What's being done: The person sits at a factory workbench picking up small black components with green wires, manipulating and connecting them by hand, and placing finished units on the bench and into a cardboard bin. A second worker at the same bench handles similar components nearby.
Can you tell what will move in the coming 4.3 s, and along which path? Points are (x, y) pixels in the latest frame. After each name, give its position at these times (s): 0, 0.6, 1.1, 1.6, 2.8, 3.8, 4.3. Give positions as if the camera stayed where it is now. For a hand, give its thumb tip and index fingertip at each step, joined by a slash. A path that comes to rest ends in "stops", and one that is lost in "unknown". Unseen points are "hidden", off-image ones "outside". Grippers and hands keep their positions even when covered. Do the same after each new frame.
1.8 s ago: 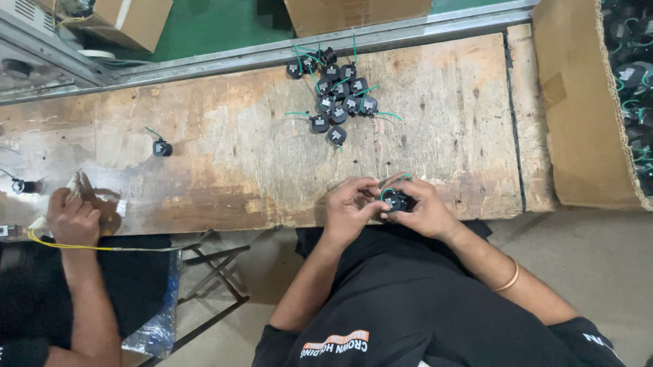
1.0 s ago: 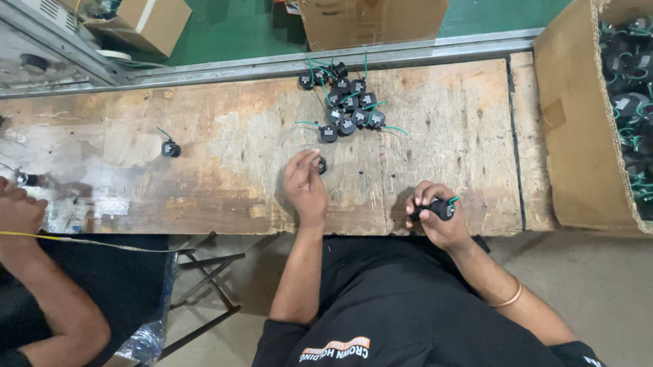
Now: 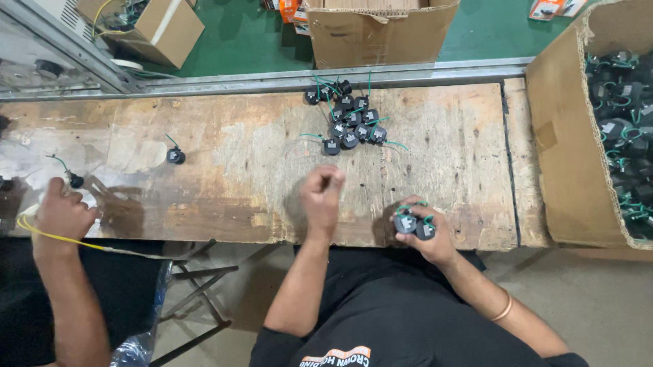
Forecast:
black component with green wire: (425, 230) (430, 211) (428, 225) (440, 195) (434, 214) (431, 215) (425, 213)
black component with green wire: (405, 222) (418, 199) (414, 212) (424, 201) (432, 199) (423, 196) (411, 200)
black component with green wire: (331, 147) (398, 214) (395, 219) (420, 214) (410, 195) (401, 201) hidden
black component with green wire: (349, 140) (349, 140) (349, 140) (349, 141) (404, 211) (397, 219) hidden
black component with green wire: (338, 129) (338, 129) (338, 129) (338, 129) (338, 129) (323, 135) (401, 211)
left hand: (345, 175)/(342, 175) (388, 198)/(385, 191) (392, 215)/(381, 209) (340, 139)/(339, 131) (400, 204)/(391, 200) (321, 134)/(318, 127) (403, 194)/(406, 185)
right hand: (398, 237)/(402, 212) (415, 215)/(410, 190) (401, 226)/(404, 207) (439, 206)/(430, 188) (408, 221)/(424, 189) (412, 221)/(415, 182) (406, 218)/(409, 183)

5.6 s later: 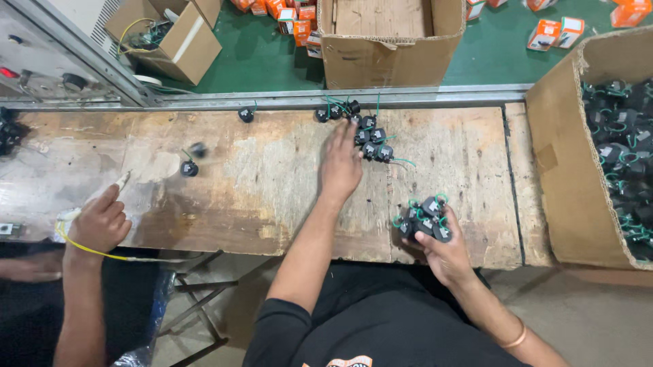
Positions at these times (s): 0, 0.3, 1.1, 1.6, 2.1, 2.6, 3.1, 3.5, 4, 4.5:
black component with green wire: (441, 232) (506, 238) hidden hidden hidden hidden hidden hidden hidden hidden
black component with green wire: (433, 207) (489, 208) hidden hidden hidden hidden hidden hidden hidden hidden
black component with green wire: (407, 227) (460, 237) hidden hidden hidden hidden hidden hidden hidden hidden
black component with green wire: (189, 168) (189, 168) (189, 168) (189, 168) (189, 168) (189, 168) (192, 138) hidden hidden hidden
black component with green wire: (246, 114) (246, 114) (246, 114) (246, 114) (246, 114) (246, 114) (246, 114) (350, 124) hidden hidden
black component with green wire: (361, 137) (361, 137) (342, 163) (333, 169) (404, 226) (399, 245) (405, 237) (403, 237) (406, 235) (410, 234)
left hand: (358, 153)/(351, 125) (350, 161)/(352, 150) (339, 161)/(342, 152) (330, 171)/(333, 164) (396, 224)/(404, 215) (367, 229)/(361, 220) (241, 119)/(202, 105) (356, 123)/(353, 104) (364, 106)/(355, 88) (360, 176)/(363, 158)
right hand: (419, 237)/(432, 202) (483, 244)/(493, 198) unknown

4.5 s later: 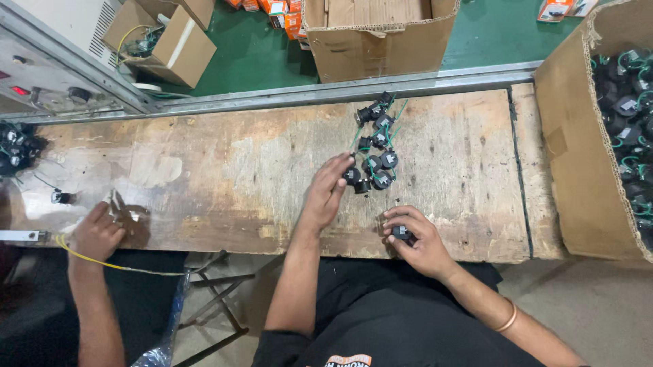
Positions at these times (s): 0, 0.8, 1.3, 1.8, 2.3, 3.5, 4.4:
black component with green wire: (402, 232) (405, 235) (402, 238) (403, 245) (404, 246) (411, 239) (421, 241)
black component with green wire: (360, 187) (377, 223) (391, 232) (392, 242) (393, 243) (399, 235) (411, 232)
left hand: (345, 176)/(348, 157) (362, 205)/(357, 199) (387, 235)/(382, 227) (392, 238)/(383, 232) (389, 240)/(379, 241) (388, 237)/(391, 228) (357, 201)/(356, 183)
right hand: (393, 239)/(388, 229) (392, 244)/(393, 212) (390, 244)/(390, 223) (390, 249)/(387, 229) (390, 249)/(391, 229) (392, 249)/(395, 225) (394, 244)/(403, 231)

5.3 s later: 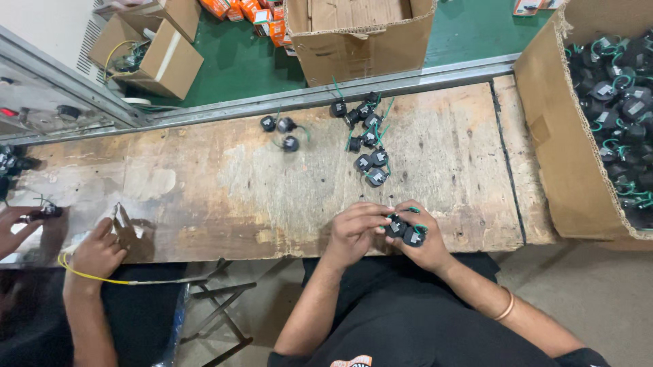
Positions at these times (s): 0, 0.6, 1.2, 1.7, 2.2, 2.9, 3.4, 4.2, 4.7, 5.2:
black component with green wire: (413, 236) (425, 230) (428, 223) (431, 225) (419, 234) (400, 253) (404, 254) (439, 210) (434, 216) (430, 225)
black component with green wire: (397, 226) (408, 221) (412, 212) (414, 217) (402, 231) (383, 257) (386, 257) (428, 200) (423, 203) (418, 211)
black component with green wire: (363, 162) (361, 158) (400, 227) (400, 234) (387, 249) hidden hidden hidden hidden hidden
black component with green wire: (375, 176) (375, 176) (375, 176) (375, 176) (375, 176) (375, 176) (375, 176) (408, 198) (406, 217) (398, 226)
left hand: (381, 227)/(387, 220) (362, 186)/(365, 171) (395, 208)/(396, 201) (398, 226)/(387, 218) (386, 216)/(394, 208) (378, 232)/(377, 223) (375, 227)/(370, 221) (355, 195)/(358, 186) (387, 222)/(390, 213) (381, 217)/(373, 213)
right hand: (389, 242)/(392, 220) (399, 237)/(395, 217) (412, 227)/(404, 200) (410, 231)/(404, 211) (400, 247)/(391, 228) (383, 272)/(373, 257) (385, 273)/(376, 257) (432, 212)/(419, 189) (414, 223)/(414, 194) (407, 232)/(409, 203)

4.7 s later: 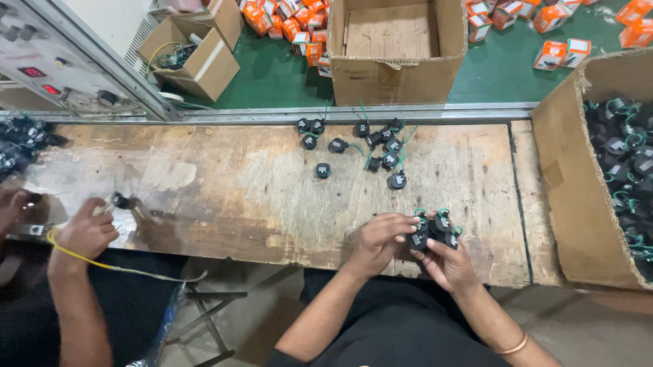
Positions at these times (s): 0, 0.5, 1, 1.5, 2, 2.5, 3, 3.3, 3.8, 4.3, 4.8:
black component with green wire: (449, 240) (445, 247) (469, 286) outside hidden hidden hidden hidden hidden hidden hidden
black component with green wire: (439, 225) (434, 232) (446, 276) outside hidden hidden hidden hidden hidden hidden hidden
black component with green wire: (373, 164) (373, 164) (373, 164) (373, 164) (373, 164) (376, 194) (405, 239) (410, 237) (414, 242) (409, 244) (411, 248)
black component with green wire: (322, 170) (322, 170) (322, 170) (322, 170) (322, 170) (322, 170) (322, 170) (322, 170) (323, 171) (404, 236) (402, 244)
left hand: (405, 237)/(410, 229) (398, 234)/(390, 228) (393, 222)/(390, 218) (393, 223)/(390, 220) (395, 208)/(379, 181) (387, 201)/(382, 187) (406, 224)/(407, 217) (410, 231)/(406, 226) (333, 180)/(324, 168) (392, 221)/(399, 216) (403, 237)/(395, 226)
right hand: (429, 243)/(431, 216) (421, 251)/(426, 223) (439, 290)/(435, 264) outside (494, 238)/(496, 223) (399, 255)/(399, 229) (399, 249)/(398, 230) (400, 243)/(402, 227) (400, 247)/(404, 231) (395, 247)/(403, 220) (398, 249)/(398, 229)

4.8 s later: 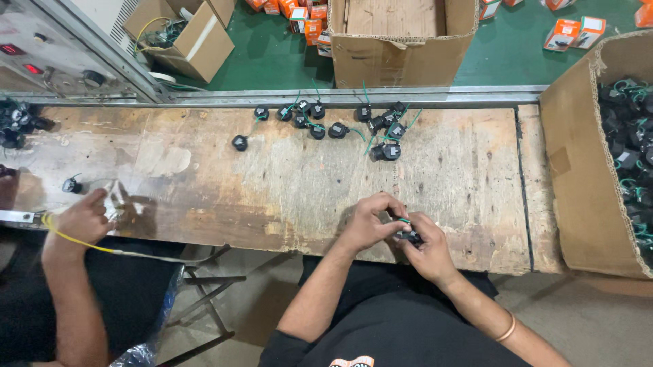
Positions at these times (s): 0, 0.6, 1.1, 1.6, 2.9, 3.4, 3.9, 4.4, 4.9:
black component with green wire: (413, 236) (414, 228) (420, 223) (418, 235) (437, 235) (434, 236) (434, 236) (429, 241) (424, 245)
black component with green wire: (338, 131) (339, 132) (369, 195) (413, 222) (426, 222) (423, 222) (423, 222) (418, 226) (408, 233)
black component with green wire: (391, 151) (391, 151) (391, 151) (391, 151) (396, 189) (378, 171) (392, 199) (412, 224) (407, 234)
black component with green wire: (377, 153) (377, 153) (377, 153) (377, 153) (408, 180) (403, 185) stops
left hand: (408, 227)/(400, 216) (353, 148)/(351, 129) (375, 194)/(373, 184) (405, 223)/(417, 213) (392, 177)/(389, 167) (371, 167)/(372, 158) (395, 194)/(397, 188) (410, 230)/(408, 222) (402, 206)/(397, 193)
right hand: (401, 239)/(402, 218) (405, 235)/(405, 216) (407, 235)/(413, 209) (404, 242)/(407, 222) (414, 232)/(420, 206) (413, 233)/(415, 211) (413, 234)/(418, 208) (406, 240)/(414, 217) (403, 243)/(407, 222)

